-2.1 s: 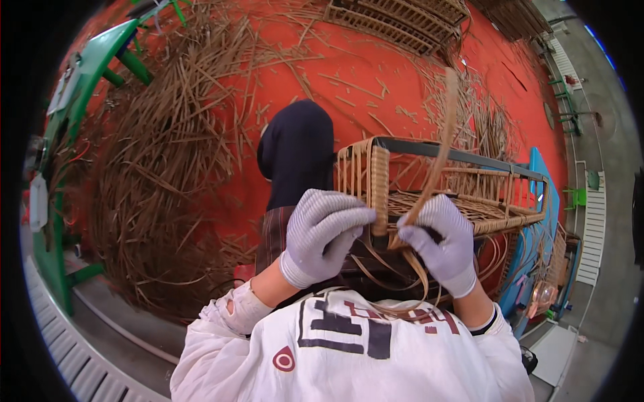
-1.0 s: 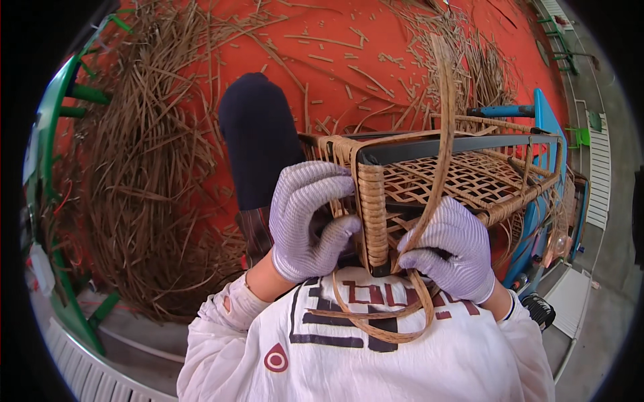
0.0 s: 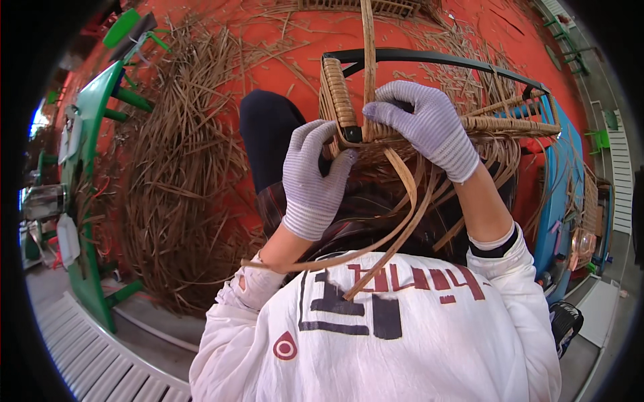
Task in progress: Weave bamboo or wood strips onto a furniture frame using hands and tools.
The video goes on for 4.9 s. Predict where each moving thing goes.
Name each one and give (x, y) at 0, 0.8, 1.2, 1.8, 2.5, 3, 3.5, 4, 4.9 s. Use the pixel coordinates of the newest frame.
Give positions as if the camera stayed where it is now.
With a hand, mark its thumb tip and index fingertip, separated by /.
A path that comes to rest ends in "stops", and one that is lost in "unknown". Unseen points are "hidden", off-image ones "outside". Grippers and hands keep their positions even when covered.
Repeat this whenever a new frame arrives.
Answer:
woven wicker furniture frame: (438, 109) (453, 107) (453, 107) (449, 104) (445, 110) (454, 114) (451, 111) (455, 114) (445, 123)
long brown weaving strip: (369, 65) (352, 48) (376, 49) (368, 46) (329, 43) (327, 43) (323, 44) (324, 49) (327, 56)
left hand: (348, 156)/(334, 127) (360, 134)/(338, 112) (362, 135)/(337, 113) (354, 134)/(338, 111) (359, 148)/(339, 120) (369, 154)/(345, 131) (364, 148)/(344, 128) (361, 151)/(346, 129) (314, 138)/(311, 128)
right hand: (369, 114)/(377, 107) (348, 109)/(352, 98) (357, 92)/(355, 84) (348, 91)/(348, 82) (330, 49)/(339, 50) (327, 49)/(335, 55) (316, 44)/(329, 52) (317, 50)/(332, 57) (321, 53)/(339, 58)

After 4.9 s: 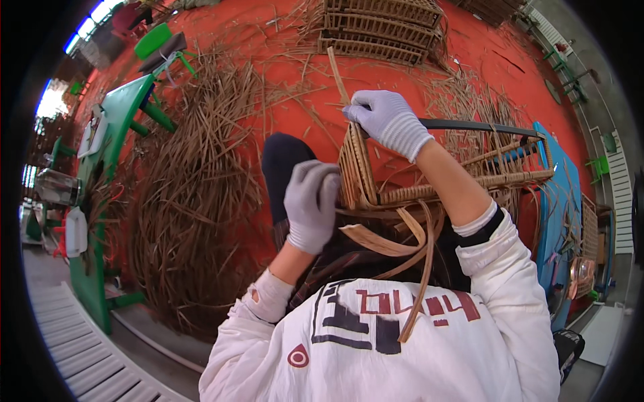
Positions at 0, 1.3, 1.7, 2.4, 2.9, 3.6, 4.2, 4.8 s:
woven wicker furniture frame: (443, 169) (441, 177) (437, 202) (437, 193) (434, 201) (432, 200) stops
long brown weaving strip: (348, 109) (502, 127) (467, 231) (449, 227) (454, 241) (448, 274) (438, 267) (434, 268)
left hand: (334, 179)/(332, 170) (407, 143)/(416, 129) (393, 211)/(403, 204) (400, 220)/(408, 214) (395, 222)/(403, 223) (394, 221)/(404, 222) (390, 222)/(402, 222) (388, 223)/(398, 222)
right hand: (344, 107)/(358, 111) (483, 128)/(484, 135) (453, 244)/(456, 244) (439, 239)/(441, 235) (444, 247)/(439, 251) (441, 270)/(436, 281) (433, 266)/(426, 272) (425, 263)/(419, 273)

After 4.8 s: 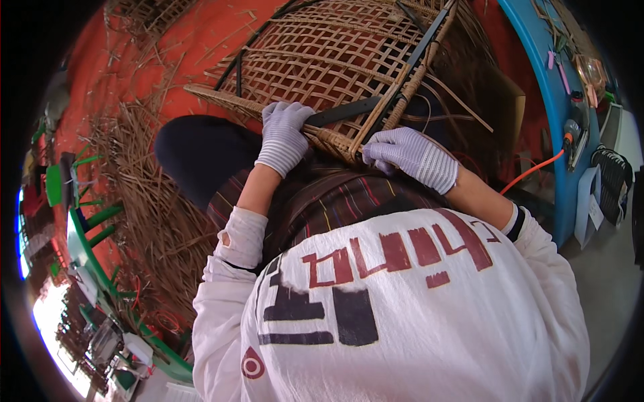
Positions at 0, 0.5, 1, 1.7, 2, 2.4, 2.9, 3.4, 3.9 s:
woven wicker furniture frame: (330, 65) (330, 68) (327, 68) (324, 68) (323, 69) (325, 68) (325, 68) (327, 68) (351, 43)
left hand: (303, 127)/(313, 117) (304, 128)/(316, 116) (303, 142)/(298, 131) (334, 142)/(330, 139) (341, 141)/(331, 136) (335, 143)/(331, 135) (333, 149)/(330, 136) (324, 151)/(324, 139) (305, 153)/(312, 140)
right hand: (366, 151)/(370, 165) (382, 157)/(388, 169) (366, 141)/(373, 155) (374, 159)/(362, 152) (372, 154)/(362, 150) (372, 154)/(361, 150) (373, 157)/(359, 151) (375, 131)/(378, 136) (556, 95)/(556, 97)

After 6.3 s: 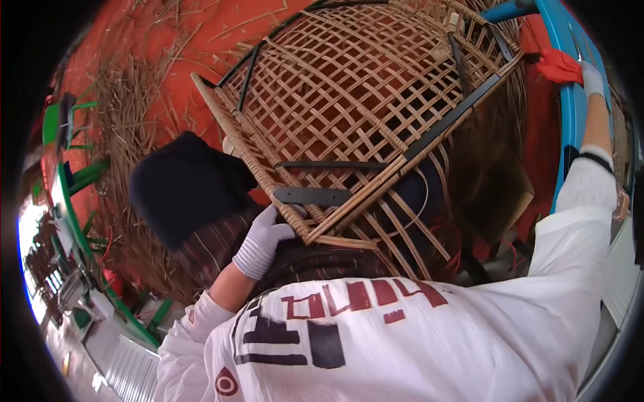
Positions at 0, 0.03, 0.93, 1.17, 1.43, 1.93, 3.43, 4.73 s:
woven wicker furniture frame: (352, 111) (349, 111) (319, 117) (308, 118) (304, 121) (301, 127) (333, 99) (329, 102)
scissors with red-wrapped handles: (565, 66) (568, 70) (332, 303) (304, 301) (278, 304) (276, 307) (319, 282) (354, 269)
left hand: (294, 233)/(300, 210) (293, 233)/(299, 210) (310, 219)/(323, 192) (307, 224)/(323, 197) (306, 226)/(322, 200) (308, 228)/(322, 205) (282, 116)/(277, 129) (274, 124)/(286, 134)
right hand: (573, 57)/(574, 59) (577, 54)/(573, 55) (383, 265)/(381, 244) (380, 269)/(380, 247) (384, 275)/(383, 258) (390, 274)/(378, 250) (350, 259)/(348, 236) (363, 251)/(363, 230)

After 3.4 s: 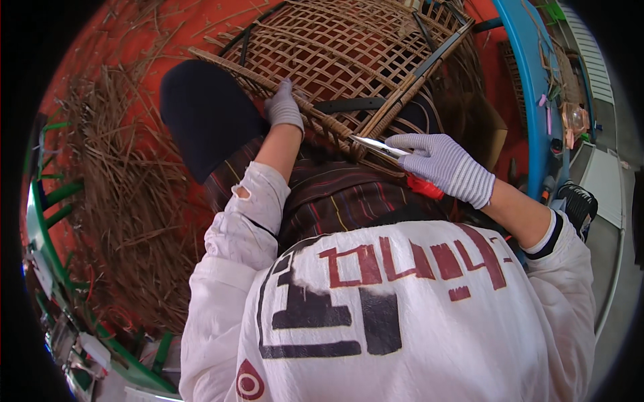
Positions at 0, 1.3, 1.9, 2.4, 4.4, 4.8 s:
woven wicker furniture frame: (332, 60) (332, 60) (334, 56) (328, 63) (347, 67) (339, 55)
scissors with red-wrapped handles: (401, 159) (411, 157) (427, 151) (409, 156) (403, 166) (388, 153)
left hand: (287, 76)/(276, 97) (280, 84)/(292, 93) (281, 72)/(292, 77) (275, 83)/(285, 91) (387, 151)/(402, 138) (391, 180)/(415, 161)
right hand: (402, 162)/(390, 149) (406, 161)/(397, 147) (426, 154)/(412, 140) (406, 159)/(397, 143) (371, 143)/(356, 141) (367, 136)/(362, 142)

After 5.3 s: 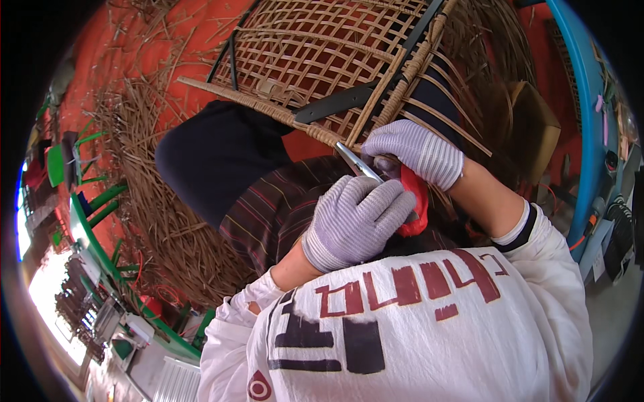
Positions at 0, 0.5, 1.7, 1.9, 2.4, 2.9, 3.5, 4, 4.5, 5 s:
woven wicker furniture frame: (322, 60) (321, 57) (314, 60) (313, 62) (313, 61) (312, 61) (309, 61) stops
long brown weaving strip: hidden hidden (342, 138) (338, 138) (338, 136) (334, 134) (332, 136) (330, 134) (348, 140) (345, 138)
scissors with red-wrapped handles: (380, 181) (377, 180) (288, 121) (290, 122) (291, 121) (290, 120) stops
left hand: (387, 222)/(407, 201) (376, 218)/(410, 196) (293, 96)/(293, 104) (294, 97)/(295, 103) (296, 96)/(298, 101) (296, 95)/(298, 100) stops
right hand: (364, 147)/(368, 162) (357, 142)/(354, 156) (345, 137)/(346, 149) (345, 136)/(346, 147) (351, 134)/(354, 141) (345, 131)/(351, 142) (342, 130)/(352, 132) (340, 127)/(353, 127) (344, 114)/(339, 103) (338, 115)/(337, 107)

